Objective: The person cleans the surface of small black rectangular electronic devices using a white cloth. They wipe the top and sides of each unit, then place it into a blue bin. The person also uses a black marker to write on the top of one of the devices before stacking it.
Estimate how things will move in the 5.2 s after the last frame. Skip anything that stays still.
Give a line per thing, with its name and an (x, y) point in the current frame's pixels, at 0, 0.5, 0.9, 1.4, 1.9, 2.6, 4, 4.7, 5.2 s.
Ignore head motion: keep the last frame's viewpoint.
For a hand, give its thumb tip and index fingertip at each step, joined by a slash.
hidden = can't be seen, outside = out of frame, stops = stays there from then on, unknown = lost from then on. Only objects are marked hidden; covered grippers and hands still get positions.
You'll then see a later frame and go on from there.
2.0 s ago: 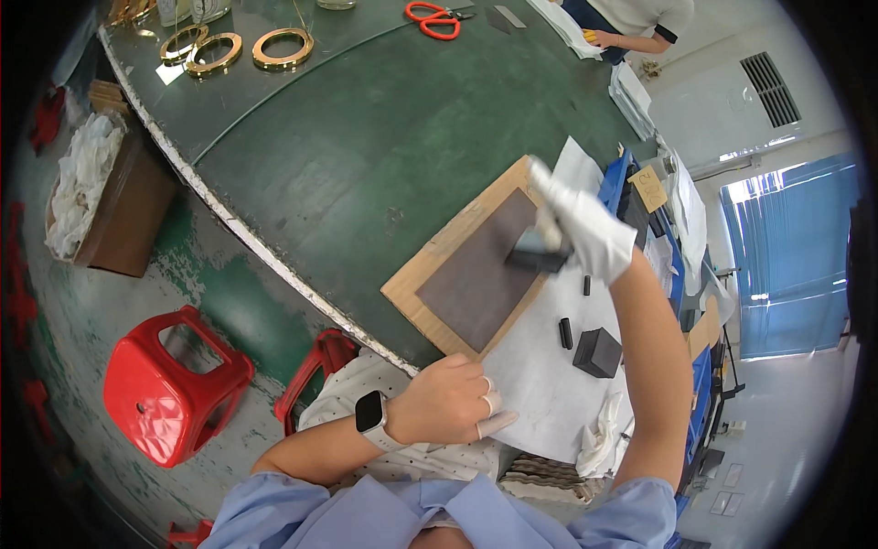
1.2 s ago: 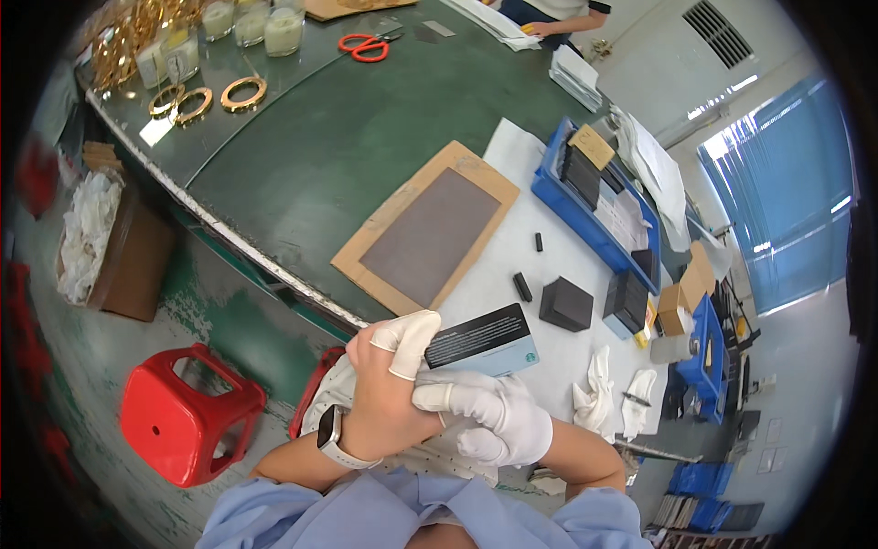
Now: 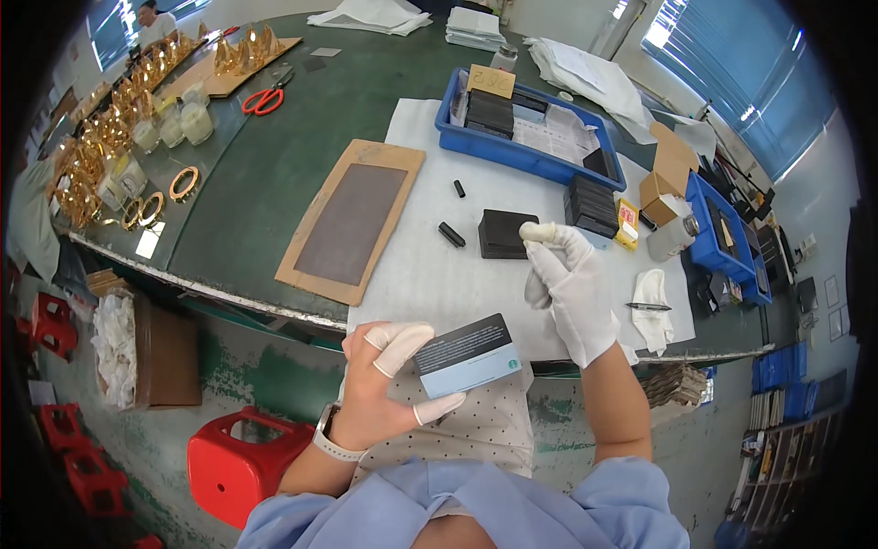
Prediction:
black and light-blue printed card: (466, 357) (470, 348) (507, 170) (485, 162) (485, 160) (479, 160) stops
black card with round logo: (509, 229) (509, 229) (509, 229) (509, 229) (509, 229) (509, 229) (511, 219) (523, 232) (546, 230)
left hand: (455, 395)/(432, 335) (455, 380)/(442, 318) (490, 284)/(493, 229) (504, 258)/(509, 215) (496, 210)/(469, 169) (452, 150)/(435, 152) (502, 255)/(492, 207) (509, 270)/(507, 216) (497, 275)/(502, 199)
right hand: (516, 264)/(511, 244) (498, 297)/(487, 267) (531, 176)/(526, 155) (507, 153)/(516, 131) (525, 195)/(519, 188) (500, 186)/(489, 185) (546, 204)/(553, 190) (576, 198)/(579, 190) (567, 208)/(569, 193)

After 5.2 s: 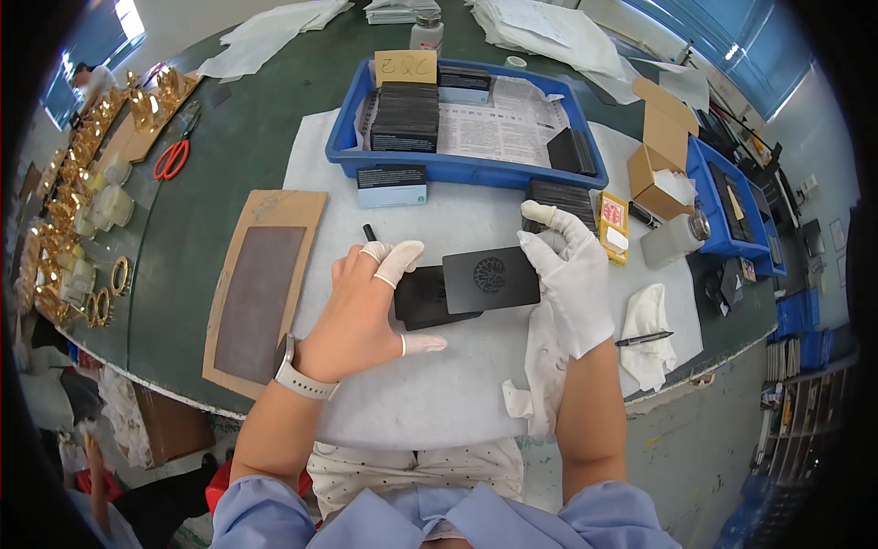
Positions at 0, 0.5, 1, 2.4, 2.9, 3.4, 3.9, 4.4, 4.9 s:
black card with round logo: (491, 279) (482, 304) (452, 365) stops
black card with round logo: (424, 295) (424, 295) (430, 291) (439, 286) (440, 286) (432, 278) (434, 281) (461, 292) (465, 299)
left hand: (433, 344)/(422, 249) (423, 338)/(408, 264) (427, 335)/(415, 266) (429, 330)/(418, 260) (427, 333)/(417, 259) (424, 322)/(409, 245) (432, 324)/(413, 244) (424, 346)/(409, 246) (422, 337)/(414, 258)
right hand: (520, 239)/(524, 210) (510, 262)/(504, 237) (484, 311)/(472, 282) (485, 258)/(487, 226) (486, 258)/(490, 226) (501, 245)/(509, 218) (490, 247)/(498, 225) (494, 255)/(492, 227) (496, 261)/(492, 231)

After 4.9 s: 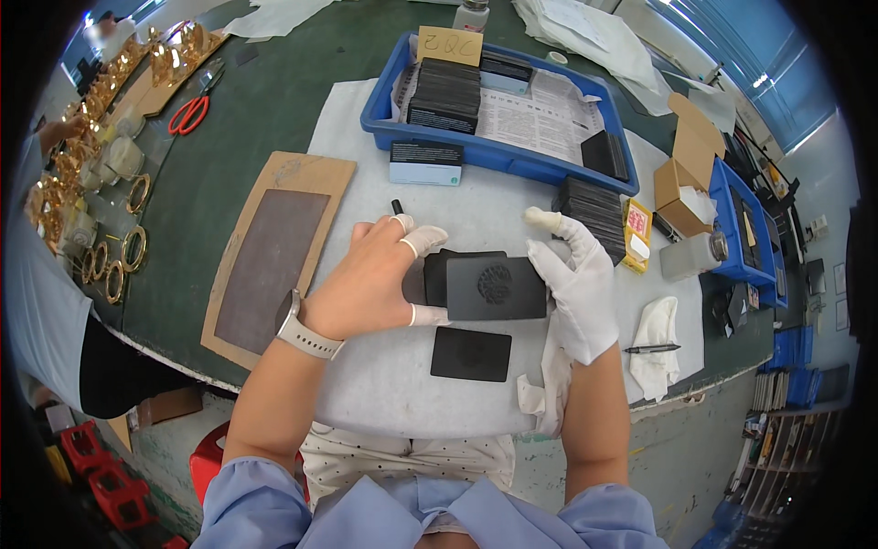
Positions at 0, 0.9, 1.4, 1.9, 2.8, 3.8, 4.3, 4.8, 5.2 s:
black card with round logo: (497, 288) (479, 359) (479, 359) (479, 359) hidden hidden hidden hidden hidden
black card with round logo: (436, 277) (471, 283) (486, 286) (503, 309) (479, 352) stops
black card with round logo: hidden hidden hidden (481, 266) (492, 277) (490, 274) (473, 256) (481, 319) (476, 319)
left hand: (441, 323)/(442, 240) (449, 321)/(456, 228) (447, 325)/(449, 248) (467, 342)/(474, 277) (456, 317)/(452, 249) (456, 312)/(450, 244) (484, 339)/(438, 211) (487, 371)/(471, 259) (482, 376)/(471, 263)
right hand: (528, 254)/(525, 222) (504, 267)/(516, 247) (522, 254)/(525, 236) (516, 252)/(534, 227) (534, 244)/(540, 211) (532, 248)/(540, 208) (499, 276)/(523, 213) (530, 238)/(541, 201) (512, 255)/(522, 210)

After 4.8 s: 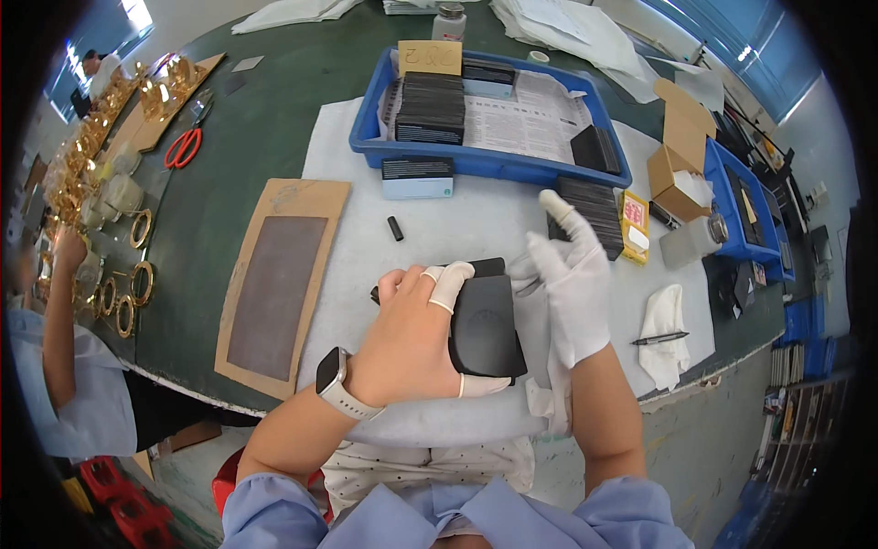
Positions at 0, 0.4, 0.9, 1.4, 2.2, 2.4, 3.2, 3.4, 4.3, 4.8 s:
black card with round logo: (484, 327) (479, 327) (467, 332) (406, 383) (393, 397) (385, 404) (382, 405) (385, 403) (386, 402) (389, 393)
black marker pen: (660, 339) (660, 339) (660, 339) (652, 332) (529, 382) (451, 375) (426, 421) (434, 423) (442, 423) (434, 416)
left hand: (494, 377)/(469, 269) (489, 382)/(469, 273) (482, 376)/(461, 265) (434, 424)/(374, 342) (407, 441)/(351, 360) (390, 448)/(346, 361) (368, 451)/(345, 352) (355, 439)/(348, 352) (370, 436)/(354, 358) (350, 416)/(357, 360)
right hand: (526, 244)/(535, 205) (509, 261)/(517, 216) (593, 253)/(593, 212) (659, 341)/(656, 324) (503, 389)/(494, 337) (430, 397)/(414, 369) (420, 443)/(385, 412) (413, 447)/(382, 417) (399, 423)/(394, 408) (411, 418)/(403, 410)

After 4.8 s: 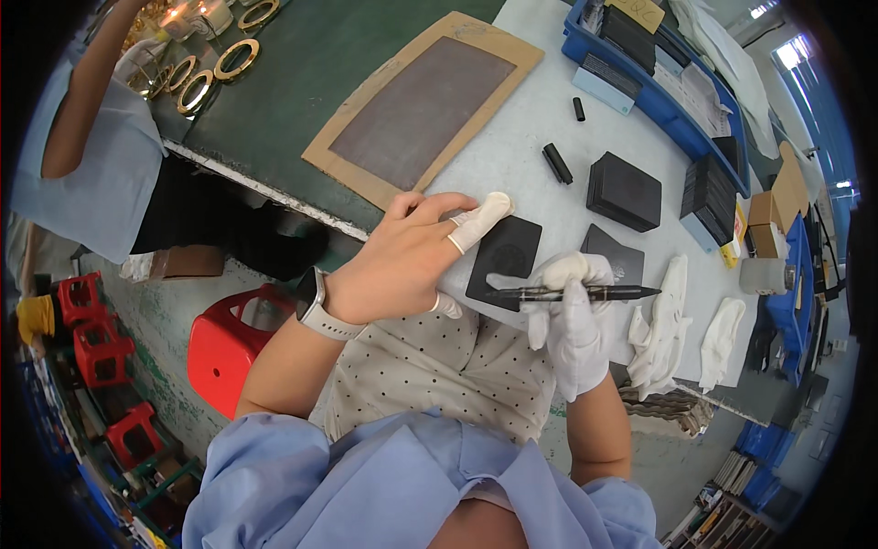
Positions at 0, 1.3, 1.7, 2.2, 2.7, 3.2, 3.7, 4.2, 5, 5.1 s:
black marker pen: (573, 294) (576, 312) (575, 313) (573, 310) (572, 309) (572, 308) (614, 287) (584, 274) (595, 279) (594, 279)
left hand: (439, 274)/(499, 206) (471, 316)/(502, 205) (466, 318)/(499, 214) (468, 318)/(499, 213) (469, 319)/(498, 213) (470, 323)/(497, 213) (469, 315)/(499, 207) stops
right hand: (548, 287)/(539, 276) (517, 307)/(541, 296) (515, 307)/(538, 295) (514, 306)/(536, 294) (513, 306)/(537, 295) (514, 305)/(535, 293) (571, 272)/(598, 267) (563, 263)/(576, 250) (550, 268)/(572, 259) (548, 269)/(569, 260)

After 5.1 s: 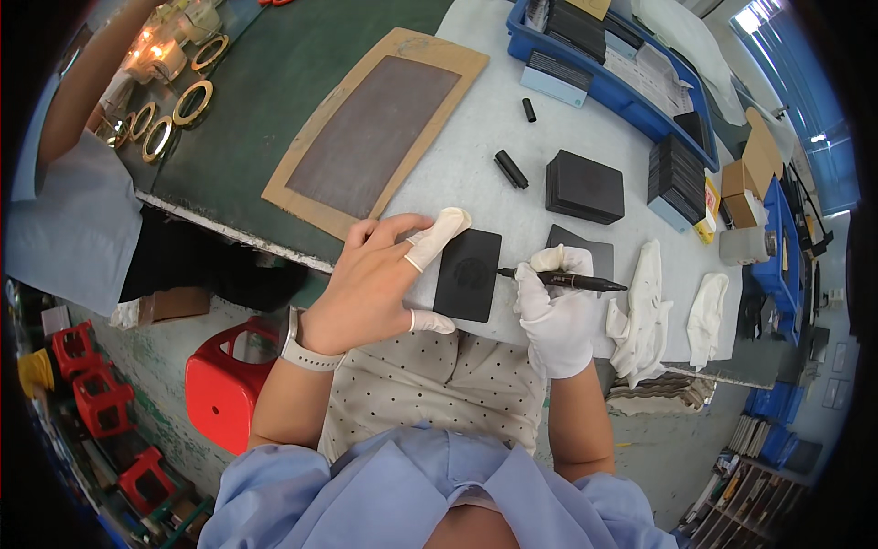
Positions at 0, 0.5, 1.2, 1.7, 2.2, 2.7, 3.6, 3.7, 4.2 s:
black card with round logo: (468, 276) (468, 274) (466, 272) (503, 244) (660, 187) (650, 205) (583, 266) stops
black marker pen: (561, 280) (563, 279) (573, 288) (612, 279) (714, 214) (708, 219) (679, 232) (660, 239) (639, 233)
left hand: (440, 325)/(456, 223) (440, 324)/(453, 224) (442, 327)/(446, 210) (532, 314)/(449, 208) (566, 168)/(579, 106) (550, 239)/(570, 140) (553, 223)/(569, 142) (552, 222)/(569, 140) (544, 227)/(564, 153)
right hand: (515, 275)/(535, 263) (518, 273)/(538, 268) (545, 272)/(568, 264) (563, 271)/(602, 236) (692, 185)/(704, 180) (684, 200)/(697, 195) (637, 220)/(657, 223) (628, 234)/(638, 220) (645, 254)/(628, 227)

